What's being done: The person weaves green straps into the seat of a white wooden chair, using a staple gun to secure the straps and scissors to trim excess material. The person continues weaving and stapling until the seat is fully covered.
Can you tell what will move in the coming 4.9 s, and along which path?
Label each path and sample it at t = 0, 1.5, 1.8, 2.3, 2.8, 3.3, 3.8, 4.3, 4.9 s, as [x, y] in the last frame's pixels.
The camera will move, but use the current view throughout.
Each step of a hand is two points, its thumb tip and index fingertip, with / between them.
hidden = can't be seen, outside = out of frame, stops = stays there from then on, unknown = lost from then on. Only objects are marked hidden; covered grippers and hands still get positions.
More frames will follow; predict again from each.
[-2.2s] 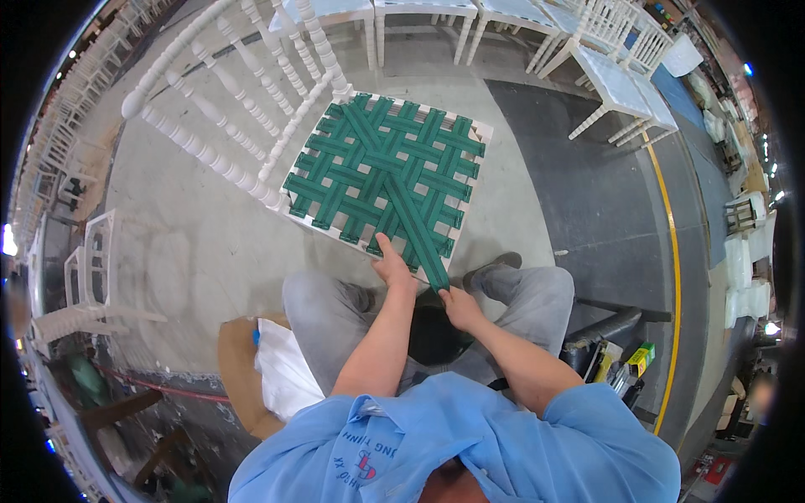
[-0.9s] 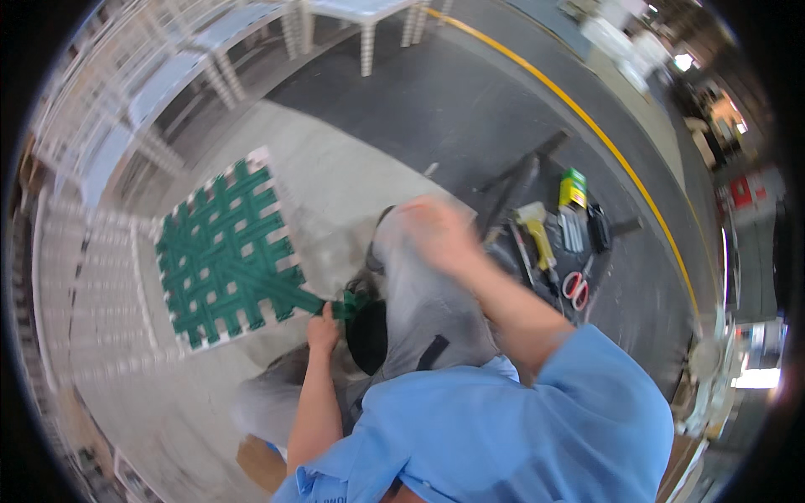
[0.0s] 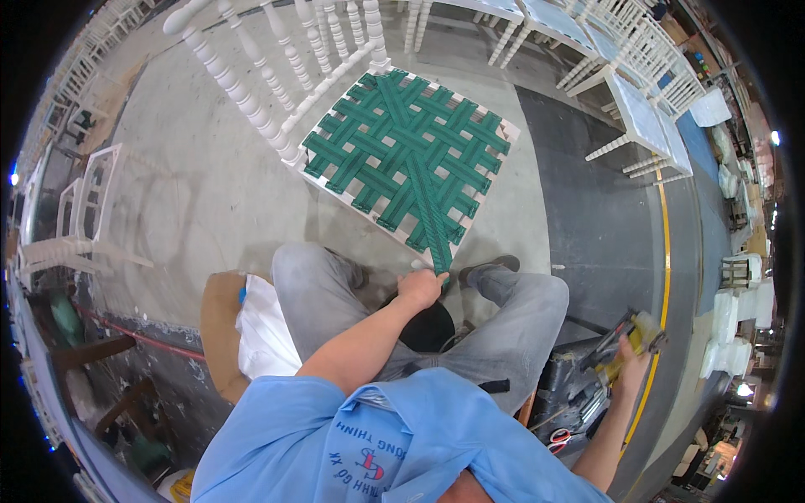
long green webbing strap: [440, 258] [446, 257] [444, 257] [421, 256] [420, 248] [418, 250] [418, 249] [414, 265] [413, 252]
yellow pneumatic staple gun: [629, 347] [460, 252] [456, 255] [502, 264] [469, 254] [468, 256] [461, 256] [570, 283] [579, 393]
left hand: [449, 274]/[429, 282] [453, 277]/[438, 285] [452, 279]/[439, 284] [435, 225]/[440, 233] [435, 210]/[442, 220] [435, 211]/[442, 220] [435, 210]/[441, 222] [433, 225]/[430, 232] [421, 235]/[408, 235]
right hand: [622, 338]/[631, 329] [446, 248]/[455, 250] [441, 252]/[450, 253] [488, 250]/[489, 254] [455, 245]/[461, 247] [453, 249]/[460, 253] [444, 253]/[450, 251] [566, 273]/[562, 273] [595, 377]/[583, 380]

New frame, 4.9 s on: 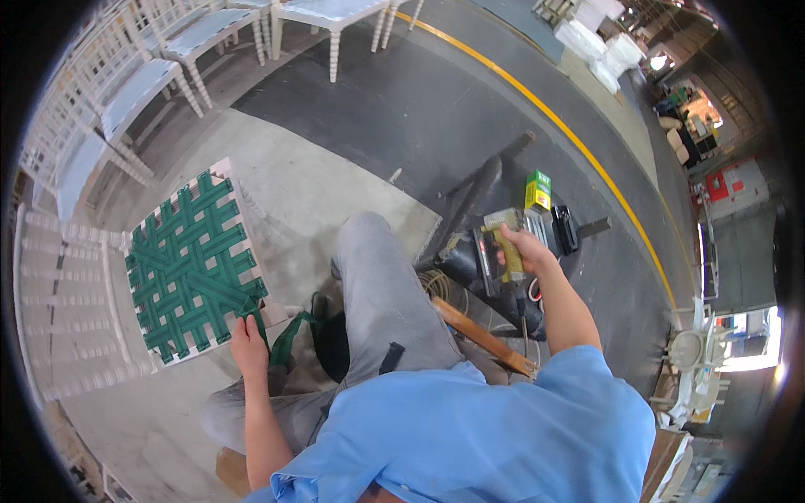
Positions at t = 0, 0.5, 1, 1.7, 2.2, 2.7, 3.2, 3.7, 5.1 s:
long green webbing strap: [262, 327] [280, 341] [262, 334] [251, 331] [248, 339] [287, 339] [247, 319] [241, 320] [279, 322]
red and white handled scissors: [536, 289] [541, 296] [561, 257] [251, 300] [261, 305] [499, 204] [539, 285] [540, 325] hidden
left hand: [248, 314]/[247, 321] [253, 317]/[247, 318] [239, 303]/[250, 304] [239, 298]/[250, 303] [228, 301]/[238, 301] [269, 330]/[280, 322] [216, 315]/[223, 298] [193, 330]/[201, 302] [275, 322]/[284, 315]
right hand: [499, 222]/[497, 233] [539, 281]/[545, 290] [557, 234]/[557, 229] [299, 283]/[281, 268] [305, 285]/[290, 272] [490, 214]/[506, 192] [544, 292]/[544, 275] [295, 341]/[282, 325] [247, 211]/[249, 221]

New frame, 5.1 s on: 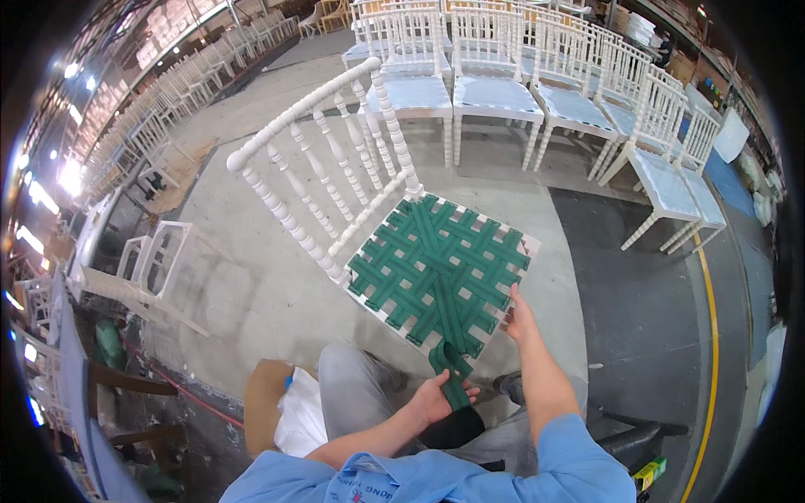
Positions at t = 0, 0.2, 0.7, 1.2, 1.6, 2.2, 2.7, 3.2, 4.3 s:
white wooden chair with green woven seat: [430, 267] [429, 265] [451, 263] [464, 264] [459, 272] [460, 302] stops
long green webbing strap: [450, 375] [450, 374] [413, 370] [380, 345] [428, 385] [441, 412] [424, 385] [441, 372] [475, 347]
left hand: [447, 371]/[459, 376] [443, 365]/[455, 367] [401, 364]/[414, 359] [371, 331]/[384, 331] [430, 382]/[444, 384] [441, 389]/[455, 390] [419, 374]/[434, 373] [435, 355]/[450, 352] [461, 316]/[453, 325]
right hand: [513, 290]/[504, 295] [507, 275]/[500, 276] [511, 310]/[507, 307] [468, 337]/[462, 339] [472, 333]/[457, 341] [449, 376]/[441, 379] [437, 383]/[453, 357] [447, 370]/[447, 364] [513, 352]/[519, 338]

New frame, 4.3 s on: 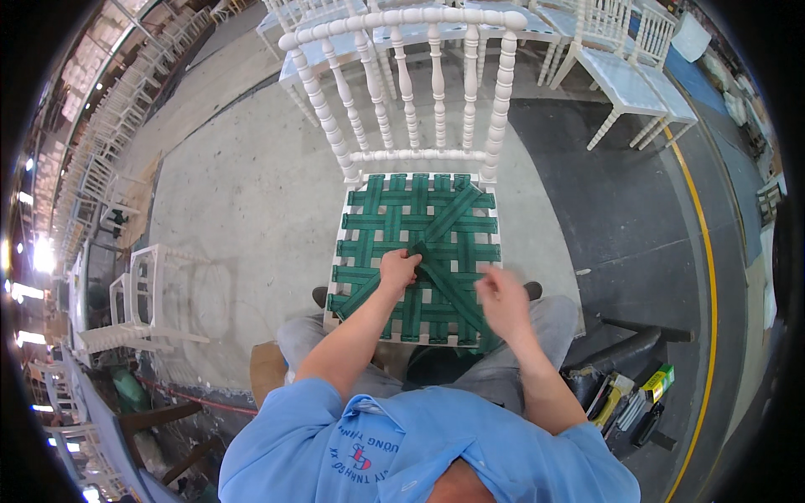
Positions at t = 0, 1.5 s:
long green webbing strap: [443, 283] [420, 262]
left hand: [422, 255]/[416, 266] [406, 235]/[406, 239]
right hand: [477, 285]/[480, 269] [434, 259]/[423, 265]

